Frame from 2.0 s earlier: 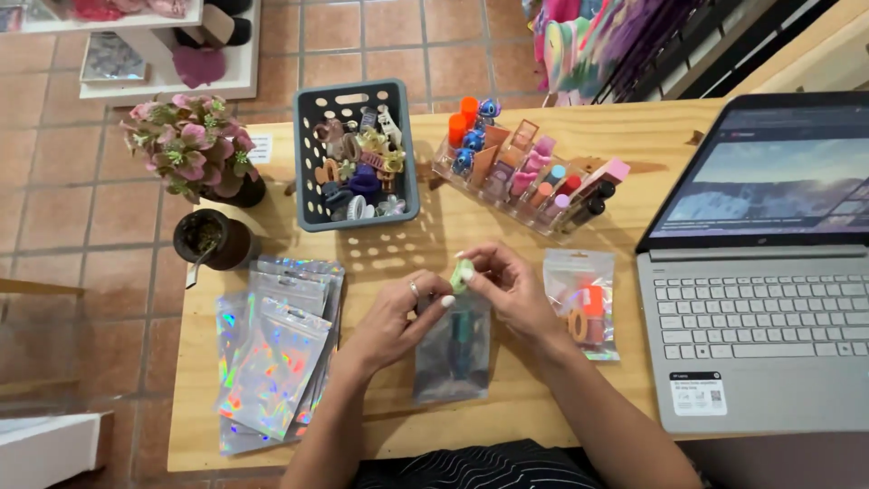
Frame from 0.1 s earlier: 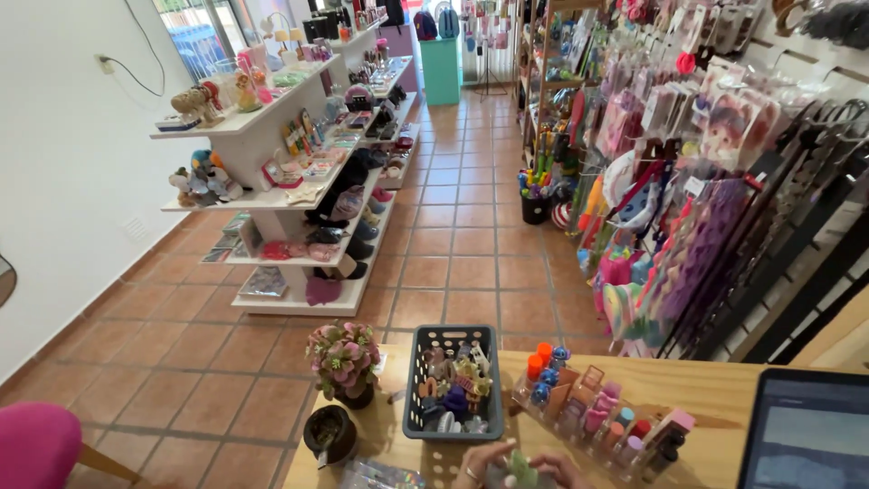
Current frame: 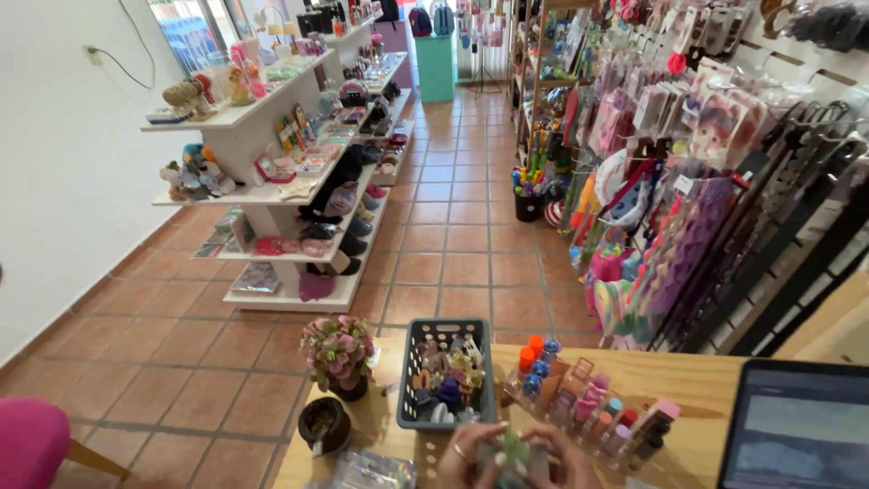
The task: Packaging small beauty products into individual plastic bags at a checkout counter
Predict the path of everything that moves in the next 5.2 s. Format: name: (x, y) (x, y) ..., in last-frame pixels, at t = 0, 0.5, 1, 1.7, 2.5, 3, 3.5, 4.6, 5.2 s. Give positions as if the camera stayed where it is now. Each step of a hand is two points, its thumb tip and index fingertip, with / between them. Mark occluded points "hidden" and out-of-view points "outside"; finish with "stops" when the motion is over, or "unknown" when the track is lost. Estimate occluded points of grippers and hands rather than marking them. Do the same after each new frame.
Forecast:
light green hair claw clip: (513, 450) (516, 394) (526, 350) (523, 361) (516, 390) (526, 396) (527, 397) (518, 434) (503, 425)
clear zip pouch with teal lip gloss: (513, 469) (522, 459) (512, 410) (503, 412) (483, 426) (502, 433) (506, 442) (500, 455) (491, 453)
left hand: (499, 454)/(503, 426) (511, 407)/(496, 379) (507, 417)/(501, 358) (496, 406)/(500, 381) (483, 406)/(493, 383) (504, 411)/(505, 373) (492, 416)/(504, 362) (509, 416)/(501, 414) (495, 394)/(491, 393)
right hand: (521, 460)/(521, 438) (518, 419)/(526, 369) (525, 375)/(529, 333) (538, 362)/(532, 351) (522, 411)/(517, 377) (511, 412)/(511, 391) (512, 414)/(504, 381) (504, 459)/(494, 438) (507, 426)/(511, 409)

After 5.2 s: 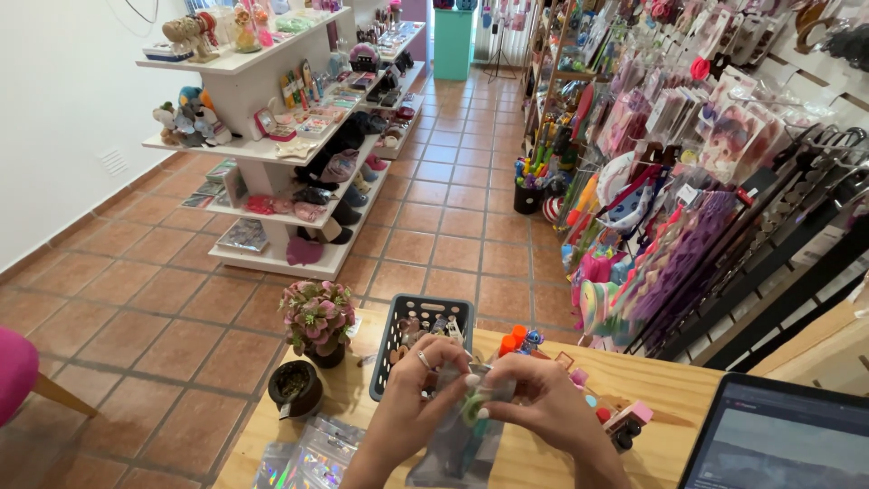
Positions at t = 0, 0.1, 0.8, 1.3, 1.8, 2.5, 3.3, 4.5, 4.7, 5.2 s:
light green hair claw clip: (474, 409) (470, 411) (486, 389) (483, 377) (486, 367) (480, 405) (461, 419) (475, 417) (466, 417) (469, 433)
clear zip pouch with teal lip gloss: (458, 435) (458, 432) (486, 396) (494, 377) (494, 369) (480, 402) (468, 422) (475, 414) (475, 414) (473, 428)
left hand: (470, 377)/(466, 375) (473, 375)/(471, 376) (476, 435)/(478, 351) (485, 426)/(472, 352) (473, 384)/(482, 361) (474, 391)/(480, 378) (467, 382)/(469, 371) (458, 382)/(458, 377) (453, 379)/(454, 372) (460, 395)/(466, 386)
right hand: (477, 410)/(484, 393) (478, 410)/(479, 400) (508, 392)/(502, 388) (518, 375)/(535, 327) (516, 367)/(534, 320) (504, 383)/(494, 360) (487, 387)/(486, 376) (503, 379)/(502, 376) (498, 390)/(499, 377) (481, 399)/(489, 392)

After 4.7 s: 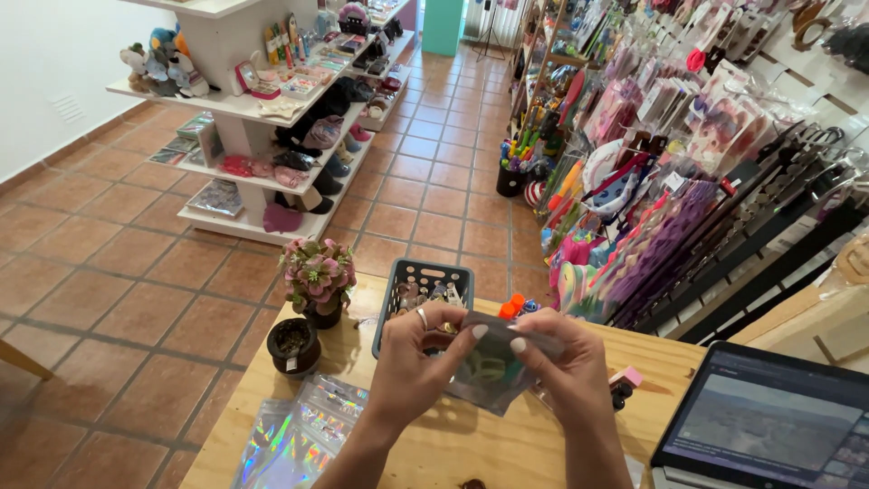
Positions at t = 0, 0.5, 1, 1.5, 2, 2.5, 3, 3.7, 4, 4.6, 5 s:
light green hair claw clip: (486, 367) (493, 379) (500, 379) (494, 371) hidden hidden hidden hidden hidden hidden (516, 388)
clear zip pouch with teal lip gloss: (494, 364) (497, 375) (502, 376) (496, 371) (499, 370) (507, 380) (503, 369) (507, 385) (512, 389) (512, 391) (518, 385)
left hand: (476, 329)/(476, 324) (489, 342)/(495, 333) (495, 353)/(497, 344) (487, 346)/(494, 336) (492, 342)/(498, 335) (517, 365)/(512, 331) (506, 353)/(509, 341) (507, 356)/(510, 351) (512, 361)/(514, 354) (510, 365)/(513, 358) (501, 354)/(499, 348)
right hand: (517, 342)/(516, 331) (502, 350)/(509, 344) (507, 353)/(518, 358) (519, 351)/(523, 351) (511, 348)/(518, 352) (523, 353)/(525, 359) (534, 353)/(528, 345) (531, 354)/(530, 357) (538, 362)/(536, 357) (547, 365)/(543, 361) (570, 354)/(564, 351)

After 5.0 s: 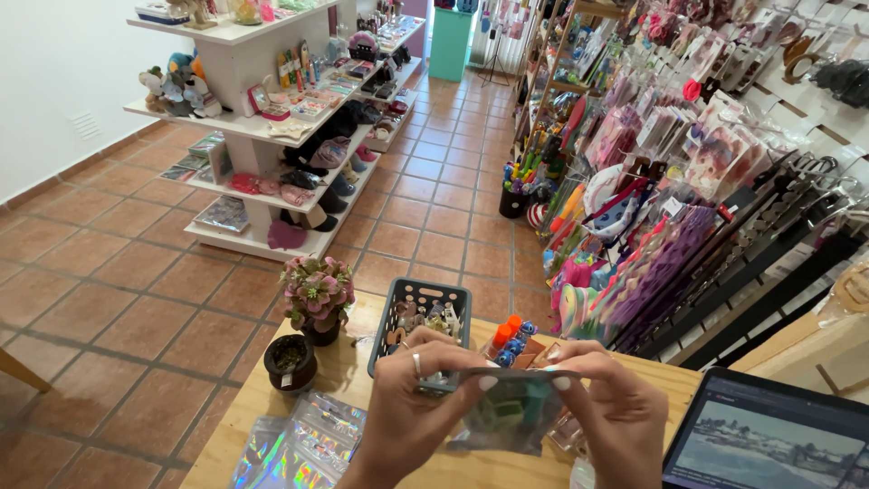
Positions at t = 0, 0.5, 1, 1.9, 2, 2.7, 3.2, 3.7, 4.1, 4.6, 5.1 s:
clear zip pouch with teal lip gloss: (508, 409) (511, 415) (506, 430) (506, 436) (510, 434) (515, 426) (514, 420) (508, 429) (513, 432) (519, 439) (515, 441)
left hand: (491, 377)/(489, 371) (492, 382)/(488, 380) (503, 395)/(512, 385) (506, 390)/(504, 388) (512, 395)/(513, 391) (509, 400)/(511, 399) (505, 395)/(508, 391) (496, 401)/(501, 391) (507, 409)/(510, 407) (502, 405)/(505, 408) (518, 418)/(517, 410)
right hand: (561, 378)/(555, 375) (563, 383)/(556, 379) (535, 395)/(529, 395) (534, 403)/(534, 401) (540, 403)/(535, 403) (532, 410)/(528, 399) (533, 401)/(530, 394) (533, 412)/(535, 403) (530, 413)/(531, 408) (549, 420)/(549, 405) (527, 417)/(536, 412)

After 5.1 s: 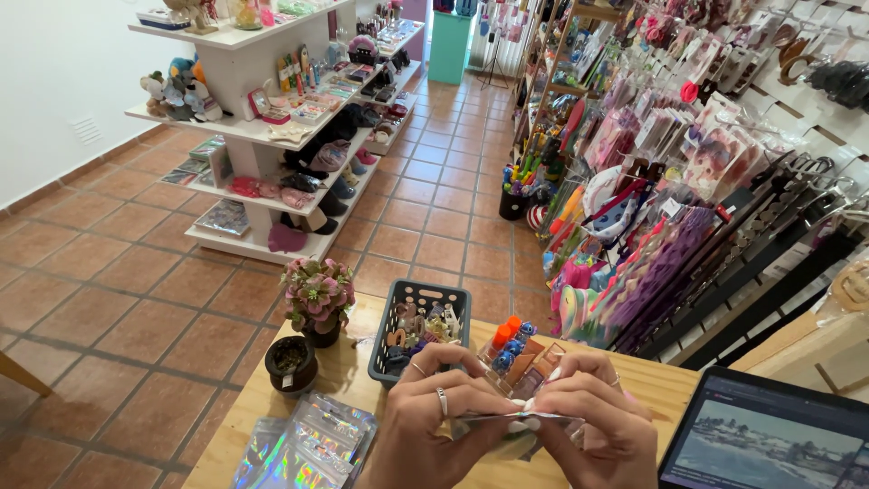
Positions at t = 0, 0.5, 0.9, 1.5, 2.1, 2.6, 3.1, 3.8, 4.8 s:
clear zip pouch with teal lip gloss: (513, 437) (507, 434) (505, 429) (512, 433) (516, 435) (512, 422) (506, 423) (495, 423) (517, 455)
left hand: (516, 415)/(515, 406) (515, 410)/(515, 397) (498, 402)/(500, 389) (502, 403)/(506, 394) (500, 406)/(504, 392) (483, 387)/(492, 386) (467, 356)/(462, 402) (489, 381)/(501, 374) (516, 431)/(521, 421)
right hand: (526, 414)/(534, 409) (532, 410)/(535, 405) (540, 403)/(539, 393) (551, 404)/(542, 392) (571, 395)/(567, 398) (567, 391)/(563, 387) (567, 370)/(563, 380) (527, 388)/(526, 387) (536, 426)/(534, 427)

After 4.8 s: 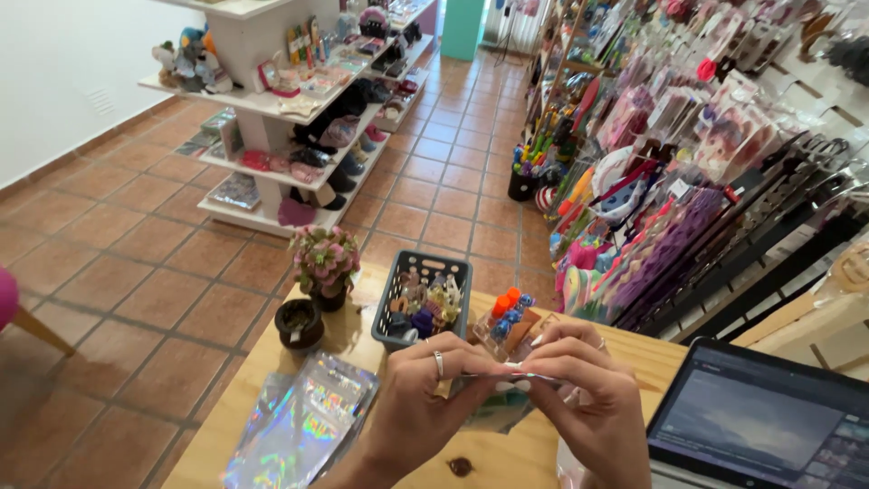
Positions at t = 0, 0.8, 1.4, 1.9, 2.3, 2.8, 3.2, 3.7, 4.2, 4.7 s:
light green hair claw clip: hidden outside outside outside outside (488, 480) (491, 488) outside (517, 471) (507, 458)
clear zip pouch with teal lip gloss: (502, 401) outside outside outside outside (493, 473) (495, 481) outside (523, 462) (515, 451)
left hand: (502, 379)/(506, 369) (454, 449)/(452, 434) (480, 458)/(476, 456) (501, 454)/(504, 451) (490, 443)/(485, 479) (481, 425)/(479, 415) (486, 432)/(475, 426) (504, 435)/(494, 427) (483, 393)/(498, 399) (506, 483)/(504, 453)
right hand: (521, 376)/(520, 378) (473, 433)/(474, 428) (502, 462)/(501, 447) (529, 454)/(523, 443) (544, 454)/(533, 441) outside/(494, 478) outside/(499, 485) outside outside/(526, 484) outside/(575, 465)

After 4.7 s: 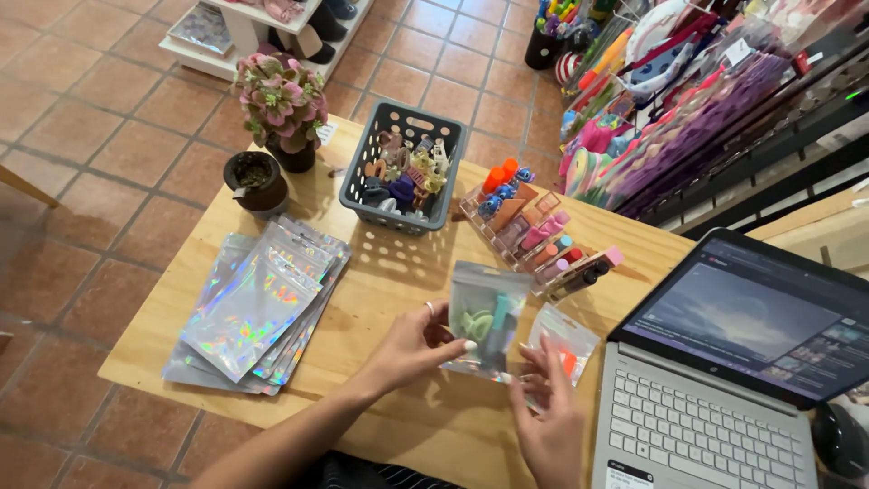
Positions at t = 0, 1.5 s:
left hand: (471, 347)/(473, 320) (295, 325)/(227, 265)
right hand: (512, 381)/(544, 335) (476, 379)/(475, 374)

